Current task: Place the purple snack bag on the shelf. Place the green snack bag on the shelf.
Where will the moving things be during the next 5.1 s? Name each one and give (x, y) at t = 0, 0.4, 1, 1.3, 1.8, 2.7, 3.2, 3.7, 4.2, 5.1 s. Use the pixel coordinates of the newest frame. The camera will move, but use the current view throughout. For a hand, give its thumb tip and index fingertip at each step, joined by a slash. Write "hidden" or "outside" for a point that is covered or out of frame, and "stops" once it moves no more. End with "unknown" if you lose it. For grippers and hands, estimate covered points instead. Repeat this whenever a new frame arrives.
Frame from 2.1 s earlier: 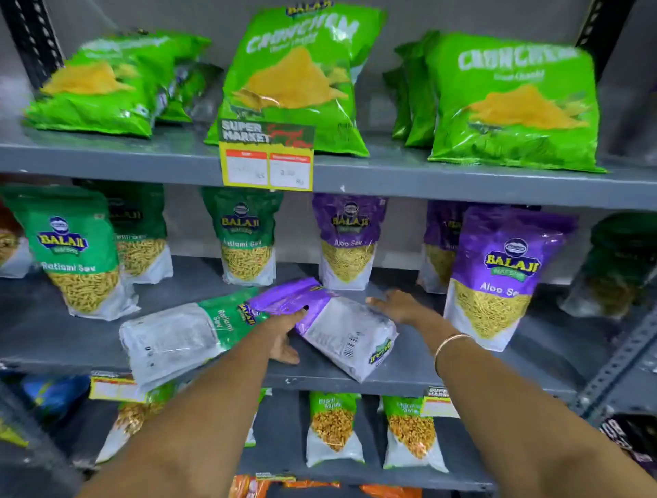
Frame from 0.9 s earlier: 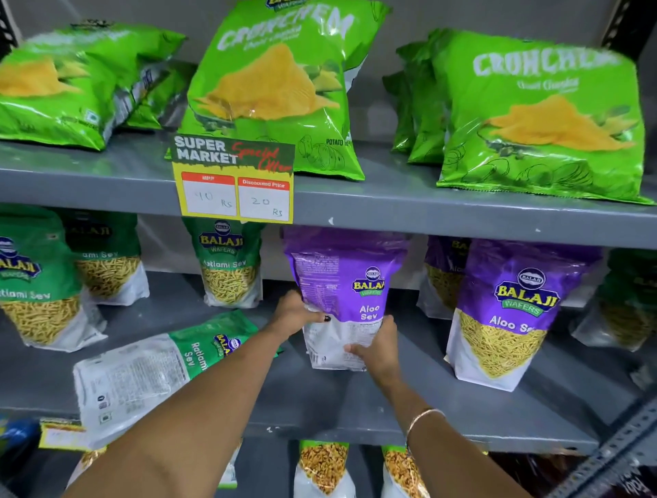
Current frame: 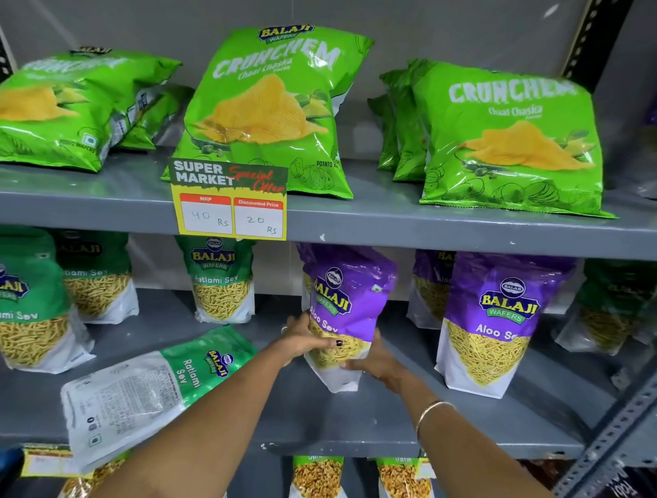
green Balaji Ratlami Sev bag: (156, 393) (156, 393) (156, 393) (156, 393) (158, 353) (174, 309) (183, 314) (194, 308) (190, 305) (190, 305)
green Balaji Ratlami Sev bag: (31, 301) (31, 301) (31, 301) (31, 301) (31, 301) (31, 301) (31, 301) (31, 301) (31, 301) (3, 318)
left hand: (335, 343)/(310, 313) (324, 348)/(303, 328) (251, 340)/(233, 327) (141, 363)/(134, 362) (133, 365)/(139, 353) (138, 340)/(152, 340) (179, 348)/(173, 307) (174, 342)/(169, 320) (98, 370)/(84, 384) outside
right hand: (342, 372)/(350, 337) (355, 360)/(353, 333) (325, 380)/(342, 390) (183, 383)/(200, 414) (166, 344)/(182, 337) (196, 323)/(193, 344) (172, 371)/(217, 336) (207, 353)/(222, 317) (172, 392)/(189, 398) outside/(38, 347)

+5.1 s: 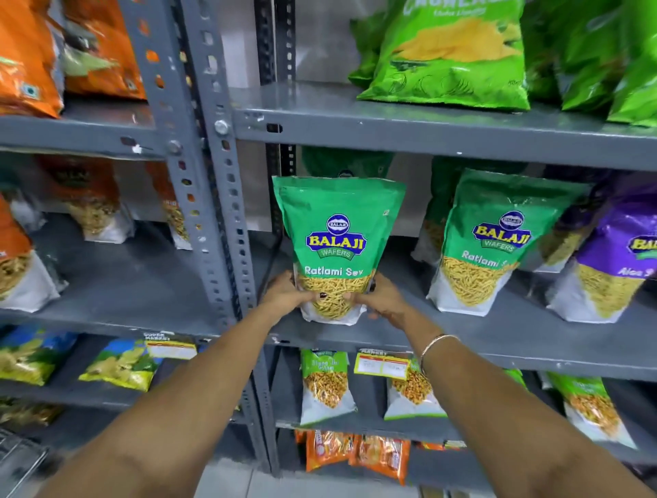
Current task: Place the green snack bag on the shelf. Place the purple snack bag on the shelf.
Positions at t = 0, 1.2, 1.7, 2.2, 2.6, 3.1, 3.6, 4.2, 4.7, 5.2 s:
purple Balaji Aloo Sev bag: (613, 259) (613, 259) (613, 259) (613, 259) (613, 259) (613, 259) (630, 263) outside outside outside
green Balaji Ratlami Sev bag: (493, 243) (493, 243) (495, 254) (505, 272) (501, 271) (488, 274) stops
green Balaji Ratlami Sev bag: (336, 249) (313, 264) (313, 264) (313, 264) (313, 264) (313, 264) (313, 264) (313, 264) (313, 264) hidden
left hand: (320, 297)/(304, 282) (433, 316)/(417, 307) (464, 307)/(442, 293) (478, 325)/(452, 310) (478, 325)/(451, 310) (575, 333)/(558, 334) (614, 313)/(567, 295) (651, 338)/(599, 311) outside/(641, 379) outside
right hand: (344, 297)/(356, 276) (493, 308)/(507, 295) (494, 312)/(496, 285) (507, 331)/(513, 298) (510, 332)/(518, 303) (619, 326)/(630, 310) (641, 313)/(652, 292) outside/(652, 313) outside outside

